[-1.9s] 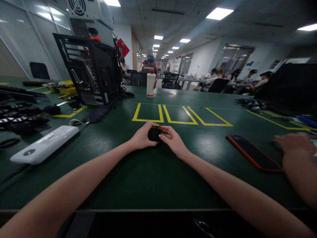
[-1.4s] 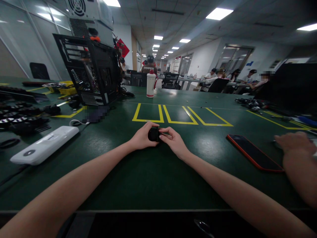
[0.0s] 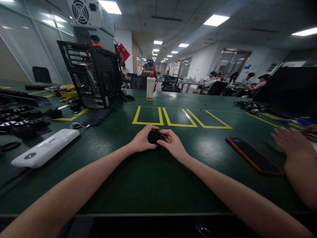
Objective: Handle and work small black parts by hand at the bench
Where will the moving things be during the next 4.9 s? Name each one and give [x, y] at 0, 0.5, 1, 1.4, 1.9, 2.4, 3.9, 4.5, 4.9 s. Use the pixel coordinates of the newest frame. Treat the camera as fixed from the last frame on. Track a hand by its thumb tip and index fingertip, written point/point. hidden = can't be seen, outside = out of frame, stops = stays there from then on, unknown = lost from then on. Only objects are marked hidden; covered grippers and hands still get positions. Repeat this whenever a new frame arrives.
round black plastic part: [153, 137] [152, 136] [152, 136] [151, 133] [153, 135] [153, 150] [88, 205] hidden hidden
small black mating part: [161, 136] [160, 137] [162, 138] [163, 139] [163, 139] [178, 152] hidden [231, 176] [225, 171]
left hand: [157, 145]/[159, 130] [157, 145]/[159, 130] [156, 145]/[159, 130] [157, 140]/[156, 127] [158, 140]/[159, 130] [157, 158]/[160, 144] [92, 208]/[105, 187] unknown
right hand: [160, 141]/[160, 133] [160, 142]/[160, 133] [160, 143]/[162, 136] [162, 143]/[162, 135] [163, 141]/[161, 135] [177, 156]/[173, 147] [126, 211]/[130, 174] [224, 172]/[224, 166] [216, 169]/[213, 163]

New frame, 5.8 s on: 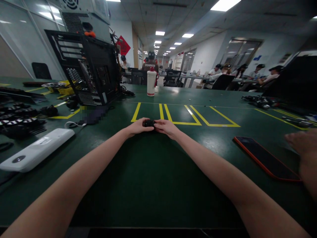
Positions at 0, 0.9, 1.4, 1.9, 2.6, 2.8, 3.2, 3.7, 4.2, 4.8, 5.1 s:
round black plastic part: [147, 124] [153, 134] [151, 136] [151, 137] [151, 136] [151, 136] [152, 138] [151, 140] [151, 137] stops
small black mating part: [154, 124] [160, 132] [158, 135] stops
left hand: [153, 128]/[151, 120] [157, 144]/[157, 122] [157, 144]/[159, 127] [157, 145]/[159, 128] [153, 142]/[155, 130] [153, 142]/[156, 128] [152, 142]/[159, 128] [156, 147]/[158, 126] [157, 145]/[157, 128] [156, 146]/[158, 125] [155, 144]/[157, 124]
right hand: [155, 125]/[153, 121] [161, 138]/[159, 128] [159, 140]/[157, 131] [159, 142]/[157, 132] [159, 142]/[158, 132] [159, 142]/[157, 132] [159, 142]/[157, 134] [159, 143]/[157, 133] [158, 139]/[156, 130] [158, 143]/[157, 133] [158, 143]/[157, 132]

